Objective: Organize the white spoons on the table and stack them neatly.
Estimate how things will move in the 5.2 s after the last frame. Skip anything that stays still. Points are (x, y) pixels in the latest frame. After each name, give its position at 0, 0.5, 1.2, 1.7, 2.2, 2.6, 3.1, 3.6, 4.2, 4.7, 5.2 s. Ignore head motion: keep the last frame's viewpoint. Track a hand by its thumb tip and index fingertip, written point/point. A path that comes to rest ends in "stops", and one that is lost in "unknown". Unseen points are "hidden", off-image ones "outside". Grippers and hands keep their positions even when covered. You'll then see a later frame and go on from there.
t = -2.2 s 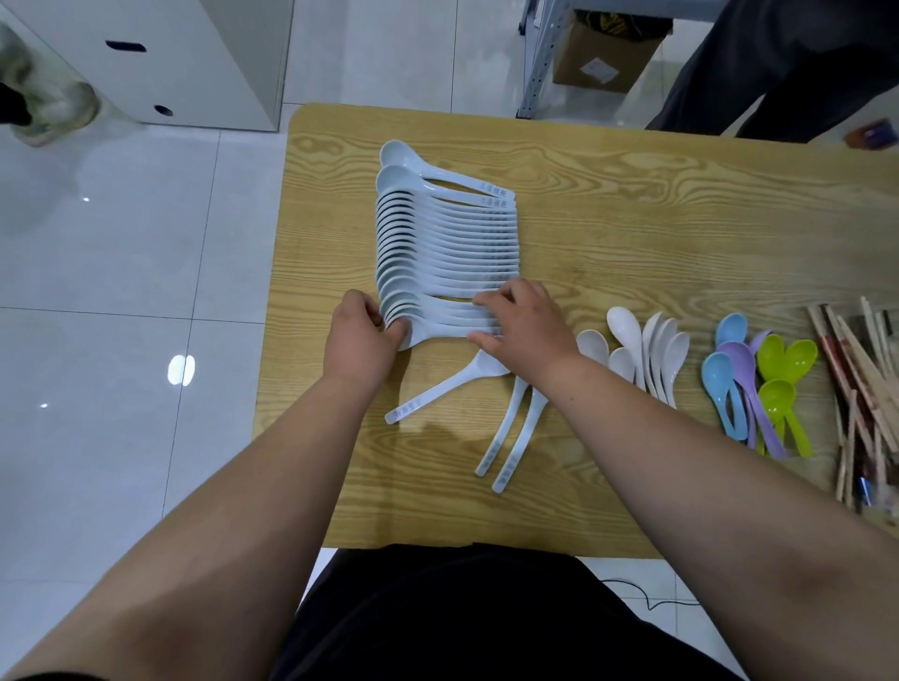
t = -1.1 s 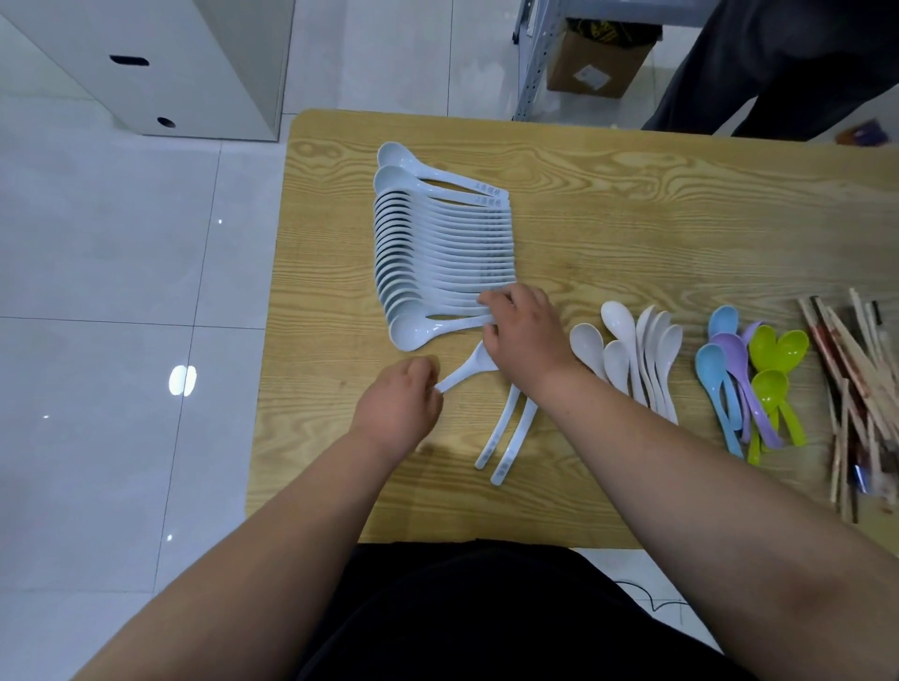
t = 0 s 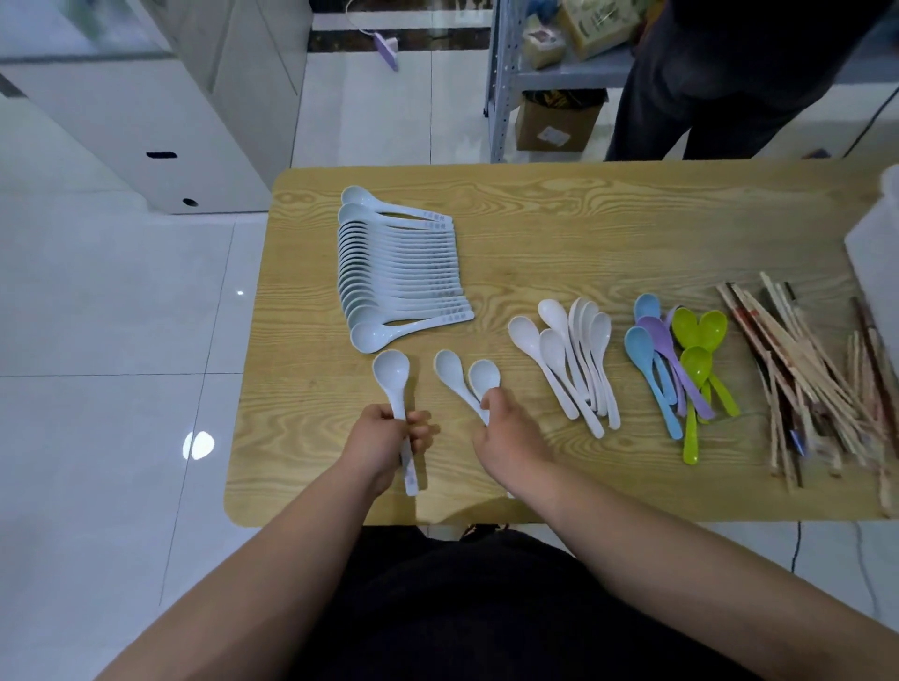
nested row of large bluish-white spoons: (399, 272) (399, 272) (399, 272) (399, 272) (399, 272) (399, 272) (399, 272) (397, 263) (401, 270) (404, 292) (400, 309)
large bluish-white spoon: (399, 414) (401, 366) (284, 429) (314, 448) (374, 401) (439, 393) (415, 380) (406, 348) hidden hidden hidden
large bluish-white spoon: (468, 397) (382, 377) (228, 468) (251, 489) (346, 418) (441, 387) (409, 359) (391, 319) hidden hidden hidden
large bluish-white spoon: (493, 411) (424, 384) (304, 438) (316, 435) (379, 392) (439, 387) (413, 364) (402, 331) hidden hidden hidden
left hand: (402, 439)/(408, 415) (416, 404)/(416, 383) (238, 343)/(251, 337) (274, 358)/(298, 355) (352, 330)/(344, 309) (400, 401)/(414, 375) (383, 379)/(381, 362) (375, 345)/(346, 298) (380, 338)/(403, 293) (396, 341)/(410, 306) (404, 371)/(407, 337)
right hand: (481, 424)/(483, 408) (418, 398)/(417, 376) (283, 453)/(266, 430) (307, 446)/(298, 416) (397, 398)/(363, 450) (468, 391)/(496, 402) (443, 382)/(458, 367) (433, 348)/(441, 336) (397, 232)/(400, 208) (395, 238)/(393, 232) (356, 263)/(368, 249)

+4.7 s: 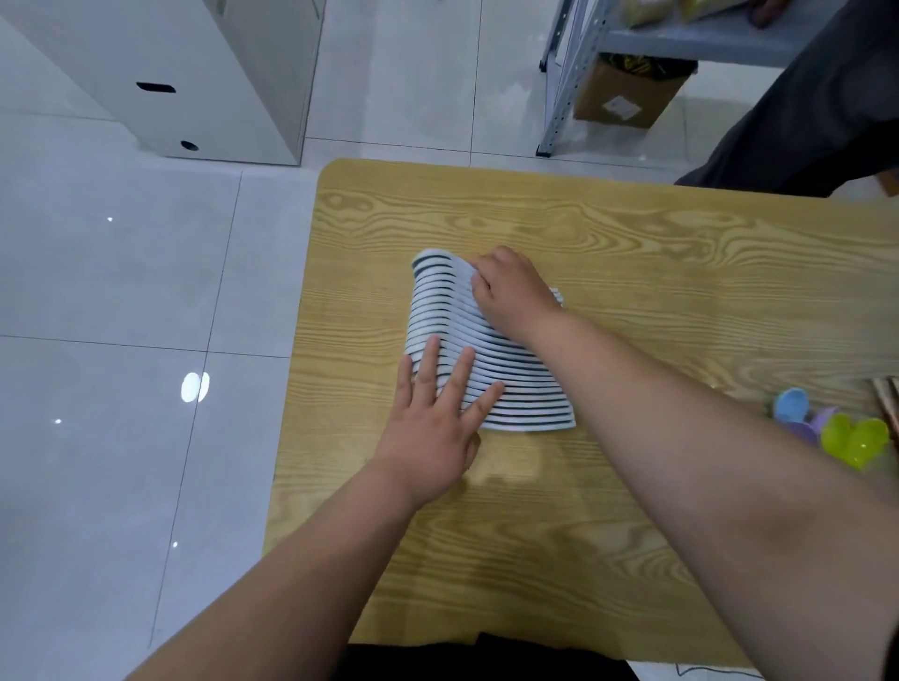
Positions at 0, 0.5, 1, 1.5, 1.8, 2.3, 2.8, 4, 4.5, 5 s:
nested row of large bluish-white spoons: (480, 347) (477, 373) (477, 389) (479, 397) (466, 395) (468, 384) stops
left hand: (475, 423)/(494, 376) (479, 457)/(485, 412) (475, 474)/(459, 391) (461, 478)/(409, 378) (457, 474)/(392, 390) (462, 463)/(401, 381) (456, 465)/(398, 381) (457, 462)/(397, 377) (462, 464)/(413, 377) (476, 468)/(441, 386)
right hand: (476, 277)/(469, 262) (429, 314)/(441, 288) (436, 317)/(433, 290) (450, 325)/(452, 288) (446, 333)/(453, 301) (459, 333)/(464, 293) (459, 317)/(455, 289) (477, 320)/(467, 296) (466, 330)/(469, 288) (483, 359)/(491, 304)

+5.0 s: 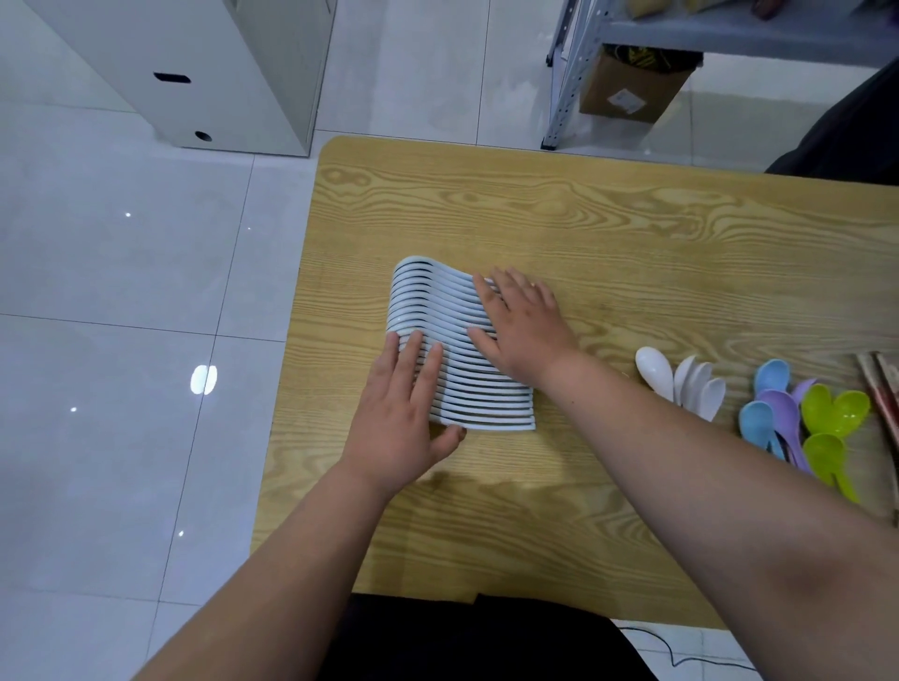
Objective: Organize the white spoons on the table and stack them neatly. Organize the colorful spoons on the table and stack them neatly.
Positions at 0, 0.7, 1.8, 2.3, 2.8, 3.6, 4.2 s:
small white spoon: hidden (614, 406) (614, 406) (614, 406) (615, 424) (620, 516) (775, 575)
bunch of small white spoons: hidden (683, 407) (683, 407) (683, 407) (688, 420) (722, 446) (804, 560)
left hand: (461, 427)/(429, 348) (476, 418)/(453, 353) (642, 568)/(648, 511) (671, 551)/(661, 509) (635, 397)/(606, 357) (626, 470)/(631, 454) (797, 466)/(793, 463)
right hand: (472, 324)/(481, 274) (503, 374)/(509, 325) (680, 623)/(667, 579) (769, 527)/(751, 510) (717, 471)/(711, 427) (756, 495)/(743, 458) (858, 613)/(833, 577)

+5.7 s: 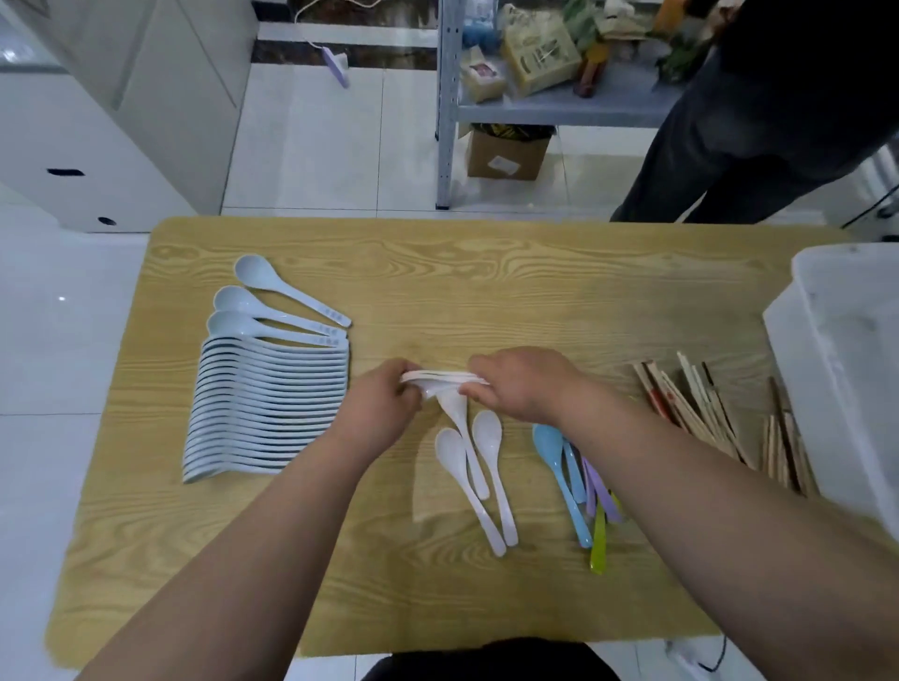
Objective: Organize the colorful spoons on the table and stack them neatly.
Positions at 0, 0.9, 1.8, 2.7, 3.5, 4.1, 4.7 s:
small white spoon: (442, 381) (441, 341) (452, 345) stops
bunch of small white spoons: (442, 375) (441, 332) (450, 332) stops
small white spoon: (468, 489) (468, 489) (468, 489) (414, 514) (376, 585) (517, 603) (571, 606)
small white spoon: (464, 433) (464, 433) (464, 433) (461, 438) (383, 578) (524, 584) (569, 591)
small white spoon: (494, 473) (494, 473) (494, 473) (486, 449) (425, 612) (540, 602) (594, 607)
left hand: (412, 390)/(423, 383) (421, 341)/(420, 323) (421, 446)/(420, 415) (370, 499)/(393, 473) (332, 507)/(356, 518) (476, 503)/(492, 499) (536, 508)/(532, 504)
right hand: (462, 382)/(481, 375) (470, 347)/(469, 325) (492, 434)/(488, 413) (485, 483)/(487, 461) (443, 625)/(432, 599) (526, 579)/(521, 575) (586, 646)/(581, 624)

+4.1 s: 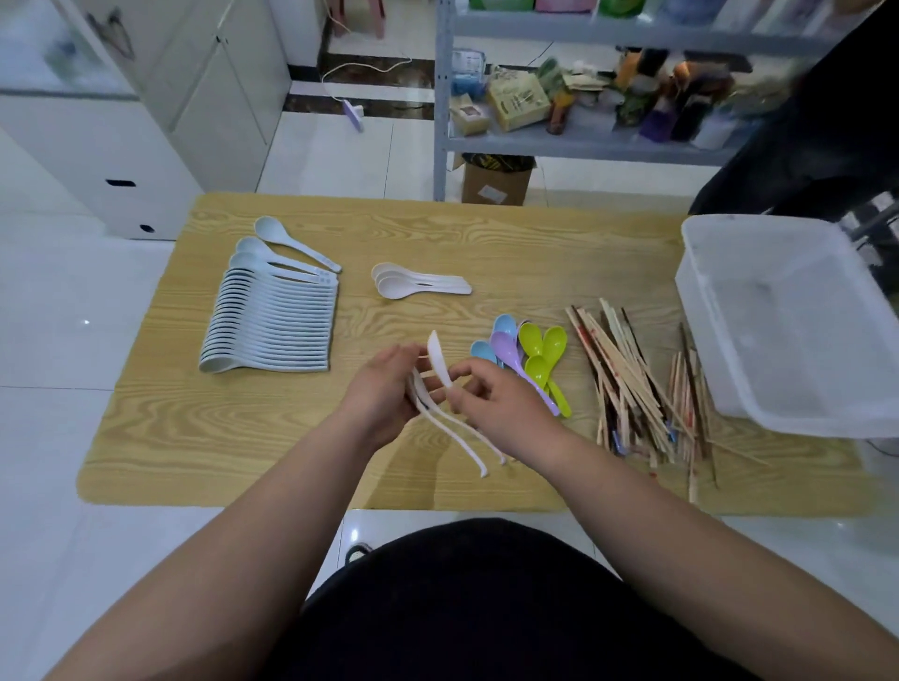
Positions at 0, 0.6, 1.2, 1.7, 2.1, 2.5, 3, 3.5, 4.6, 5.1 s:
small white spoon: (419, 288) (419, 288) (419, 288) (419, 288) (419, 288) (420, 286) (415, 295) (406, 309) (402, 319) (403, 316)
bunch of small white spoons: (419, 278) (419, 278) (419, 278) (419, 278) (419, 278) (419, 276) (415, 290) (406, 304) stops
small white spoon: (445, 428) (479, 418) (429, 408) (383, 396) (412, 338) (422, 308) (415, 305) (406, 319) (401, 329) (401, 330)
small white spoon: (452, 418) (479, 413) (434, 403) (384, 394) (412, 334) (422, 304) (415, 302) (406, 316) (401, 326) (402, 324)
small white spoon: (448, 385) (474, 409) (439, 400) (391, 394) (415, 337) (423, 306) (416, 304) (407, 317) stops
left hand: (417, 351)/(431, 357) (460, 355)/(457, 350) (418, 334)/(409, 334) (348, 394)/(371, 377) (390, 335)/(392, 331) (408, 304)/(394, 298) (394, 303)/(393, 277) (391, 311)/(390, 298) (379, 331)/(380, 307) (383, 327)/(385, 288)
right hand: (446, 389)/(440, 381) (488, 440)/(488, 433) (440, 415)/(410, 428) (412, 398)/(417, 416) (435, 334)/(440, 329) (445, 317)/(452, 309) (429, 314)/(434, 291) (408, 315)/(421, 293) (408, 329)/(416, 302) (412, 330)/(418, 297)

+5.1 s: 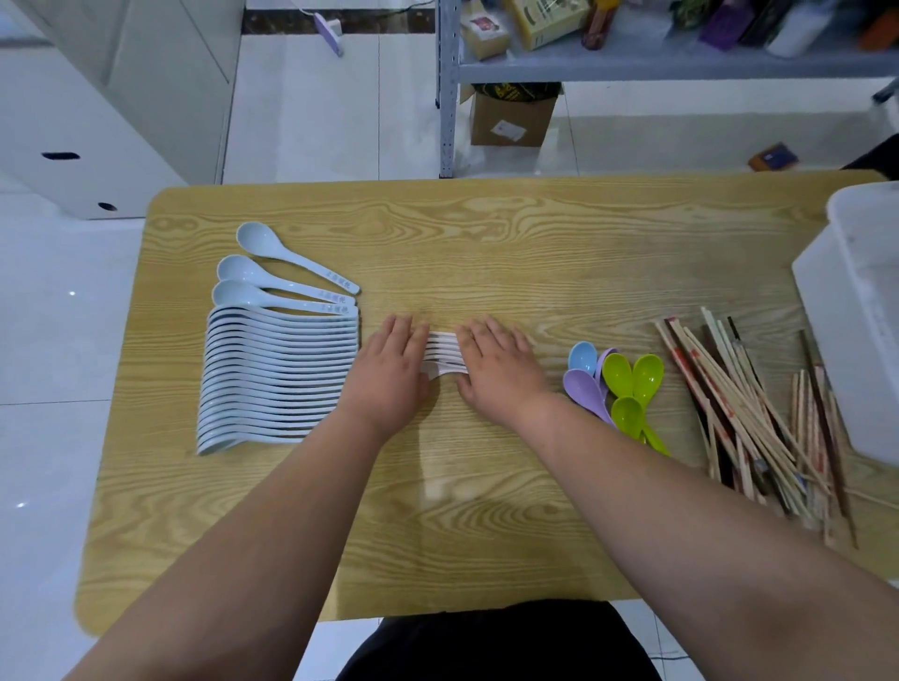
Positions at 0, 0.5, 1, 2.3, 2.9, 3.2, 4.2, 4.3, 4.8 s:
purple plastic spoon: (593, 400) (593, 400) (593, 400) (595, 410) (639, 407) (637, 415) (608, 502) (590, 523) (541, 518)
purple plastic spoon: (604, 423) (604, 423) (604, 423) (604, 423) (603, 402) (617, 432) (619, 516) (608, 545) (540, 561)
blue plastic spoon: (578, 438) (578, 438) (578, 438) (566, 455) (576, 449) stops
left hand: (422, 370)/(419, 317) (430, 490)/(432, 448) (587, 540)/(576, 480) (533, 418)/(525, 413) (627, 459)/(627, 475) (648, 485)/(654, 494) (690, 565)/(656, 523) (673, 546)/(642, 497) (516, 508)/(515, 467)
right hand: (460, 371)/(462, 323) (481, 476)/(473, 434) (622, 555)/(605, 505) (648, 459)/(646, 459) (696, 463)/(695, 456) (696, 469)/(687, 466) (672, 620)/(663, 617) (663, 648)/(647, 646) (609, 625)/(590, 603)

